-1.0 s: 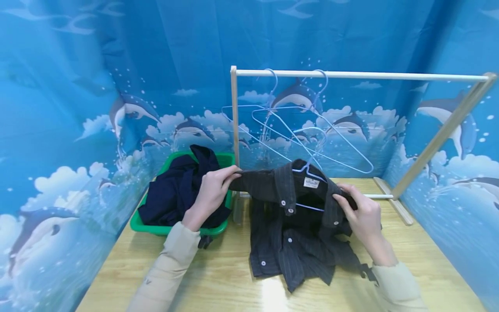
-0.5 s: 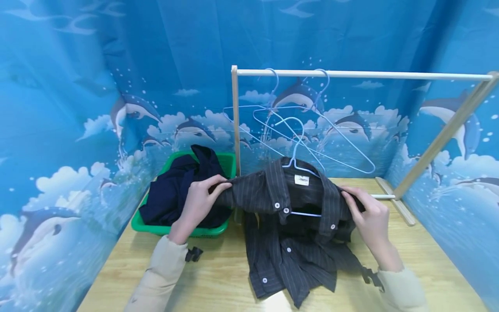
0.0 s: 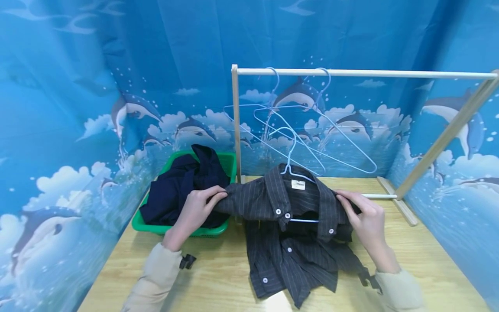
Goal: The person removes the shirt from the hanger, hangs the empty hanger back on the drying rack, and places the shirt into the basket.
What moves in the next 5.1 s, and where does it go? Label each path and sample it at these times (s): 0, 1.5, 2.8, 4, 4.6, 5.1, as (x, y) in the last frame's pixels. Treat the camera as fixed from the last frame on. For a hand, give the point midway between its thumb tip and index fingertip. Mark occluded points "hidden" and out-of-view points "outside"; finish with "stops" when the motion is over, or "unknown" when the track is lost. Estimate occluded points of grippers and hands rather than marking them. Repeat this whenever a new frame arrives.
light blue wire hanger: (288, 196) (284, 195) (286, 193) (289, 196) (295, 202) (314, 201)
left hand: (226, 195) (250, 186) (250, 190) (253, 187) (258, 189) (252, 185)
right hand: (338, 194) (345, 195) (369, 185) (355, 190) (341, 210) (372, 208)

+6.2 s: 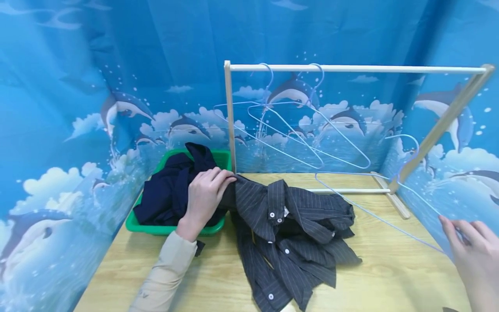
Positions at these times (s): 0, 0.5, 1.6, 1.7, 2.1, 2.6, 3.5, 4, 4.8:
light blue wire hanger: (384, 200) (376, 166) (353, 135) (353, 135) (353, 134) (349, 131) stops
left hand: (233, 178) (234, 179) (235, 183) (235, 183) (237, 183) (247, 184) (260, 188) (267, 193) (274, 229)
right hand: (445, 225) (442, 190) (398, 144) (398, 143) (400, 143) (344, 159) (268, 192) (312, 190) (330, 224)

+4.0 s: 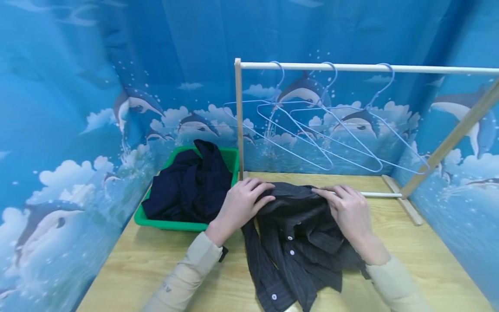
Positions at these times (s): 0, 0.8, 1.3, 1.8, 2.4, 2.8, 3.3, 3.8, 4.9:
dark gray striped shirt: (296, 239) (301, 242) (295, 239) (291, 234) (291, 235) (287, 236) (286, 234) (285, 235) (264, 196)
left hand: (274, 193) (281, 230) (274, 263) (283, 235) (282, 226) (281, 226) (280, 228) (273, 231) (247, 184)
right hand: (321, 192) (338, 227) (327, 225) (313, 234) (317, 209) (294, 224) (294, 228) (297, 230) (275, 190)

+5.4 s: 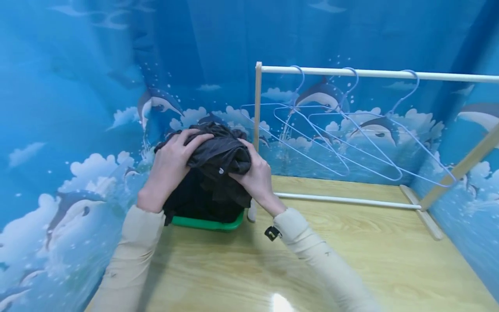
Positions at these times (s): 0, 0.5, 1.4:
dark gray striped shirt: (214, 159) (209, 179) (211, 182)
left hand: (207, 147) (195, 171) (207, 181)
right hand: (233, 155) (219, 172) (222, 177)

